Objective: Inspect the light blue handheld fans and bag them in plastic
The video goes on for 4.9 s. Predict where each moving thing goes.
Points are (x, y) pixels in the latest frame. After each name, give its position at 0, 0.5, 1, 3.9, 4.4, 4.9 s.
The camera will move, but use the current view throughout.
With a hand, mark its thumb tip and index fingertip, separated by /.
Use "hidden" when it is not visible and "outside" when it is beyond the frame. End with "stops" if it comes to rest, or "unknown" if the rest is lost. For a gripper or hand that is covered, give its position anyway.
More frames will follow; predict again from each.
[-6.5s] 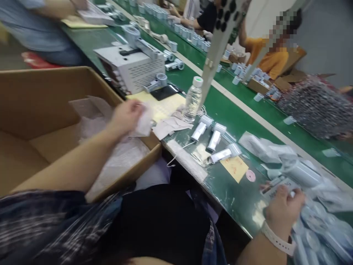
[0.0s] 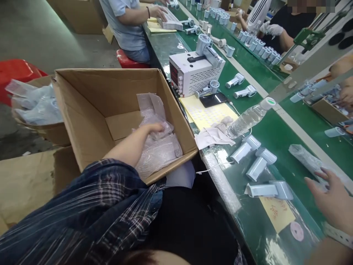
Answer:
clear bubble wrap bag: (309, 162) outside stops
clear bubble wrap bag: (159, 131) (192, 156) (227, 181) (316, 186) (302, 173) (321, 191)
clear bubble wrap bag: hidden hidden hidden hidden (168, 142) (204, 147)
light blue handheld fan: (310, 163) outside stops
light blue handheld fan: hidden hidden outside (317, 187) (303, 174) (323, 193)
right hand: (302, 174)/(316, 166) (321, 253)/(326, 247) outside unknown

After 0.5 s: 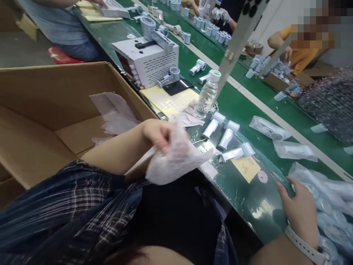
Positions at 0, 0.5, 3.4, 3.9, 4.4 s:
clear bubble wrap bag: (163, 140) (201, 154) (265, 135) (255, 128) (267, 136)
clear bubble wrap bag: hidden hidden hidden (138, 136) (169, 127)
light blue handheld fan: hidden (323, 253) (266, 136) (256, 129) (268, 137)
right hand: (276, 182)/(280, 178) (321, 245)/(333, 247) unknown

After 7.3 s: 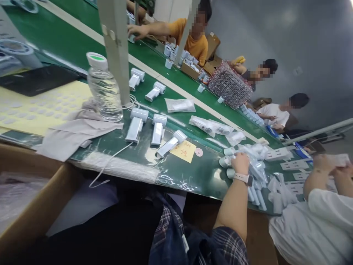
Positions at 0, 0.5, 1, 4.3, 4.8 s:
clear bubble wrap bag: hidden (141, 158) (132, 158) hidden (179, 128)
light blue handheld fan: (233, 160) (232, 161) (154, 165) hidden (181, 128)
white charging cable: (108, 162) (108, 162) (108, 162) (108, 162) (104, 170)
right hand: (234, 153)/(234, 153) (231, 159)/(229, 161) (157, 175)/(158, 162) unknown

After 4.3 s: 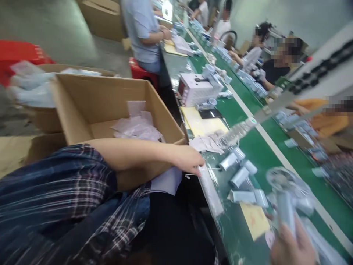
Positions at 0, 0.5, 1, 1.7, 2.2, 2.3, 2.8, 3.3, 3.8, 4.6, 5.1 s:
pair of light blue handheld fans: hidden (241, 180) (220, 149) (224, 157) (221, 156) (221, 157) (218, 153) (219, 159) (218, 163) (217, 165) (215, 163)
white charging cable: (196, 173) (193, 175) (192, 177) (208, 197) (210, 191) (211, 192) (211, 190) (214, 195) (214, 197) (216, 198) (232, 215)
left hand: (199, 176)/(202, 170) (246, 176)/(242, 182) (212, 149)/(220, 153) (209, 145)/(224, 161) (206, 142)/(220, 163) (208, 147)/(219, 165) (204, 137)/(218, 160) (200, 145)/(215, 168) (201, 157)/(214, 175) (204, 161)/(217, 177) (206, 152)/(216, 172)

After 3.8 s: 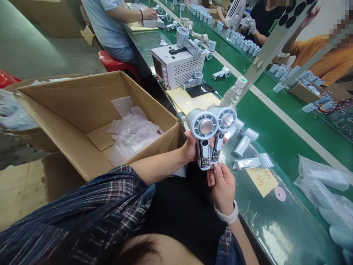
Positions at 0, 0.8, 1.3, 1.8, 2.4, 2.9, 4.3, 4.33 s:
pair of light blue handheld fans: (210, 134) (211, 137) (206, 134) (226, 164) (226, 164) (226, 165) (225, 158) (225, 158)
white charging cable: (213, 167) (216, 168) (236, 178) hidden hidden hidden hidden hidden
left hand: (185, 130)/(209, 146) (190, 134)/(212, 148) (192, 124)/(211, 143) (229, 158)/(229, 177) (231, 164)/(227, 180) (229, 163)/(226, 182) (221, 177)/(221, 166) (221, 177)/(221, 166)
right hand: (217, 163)/(211, 171) (218, 163)/(213, 176) (245, 171)/(250, 171) (225, 170)/(236, 172) (224, 172)/(234, 173) (223, 173)/(233, 172) (220, 173)/(220, 177) (220, 173)/(220, 178)

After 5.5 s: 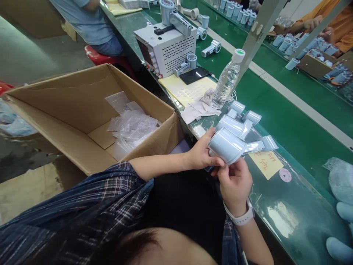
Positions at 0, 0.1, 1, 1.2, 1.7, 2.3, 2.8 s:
pair of light blue handheld fans: (227, 146) (226, 146) (219, 144) (222, 145) (214, 137) (202, 121) (217, 136)
right hand: (219, 162)/(222, 164) (220, 162)/(223, 165) (224, 159)/(224, 163) (221, 158)/(223, 164) (232, 161)/(234, 167) (212, 160)/(213, 167) (218, 157)/(228, 138)

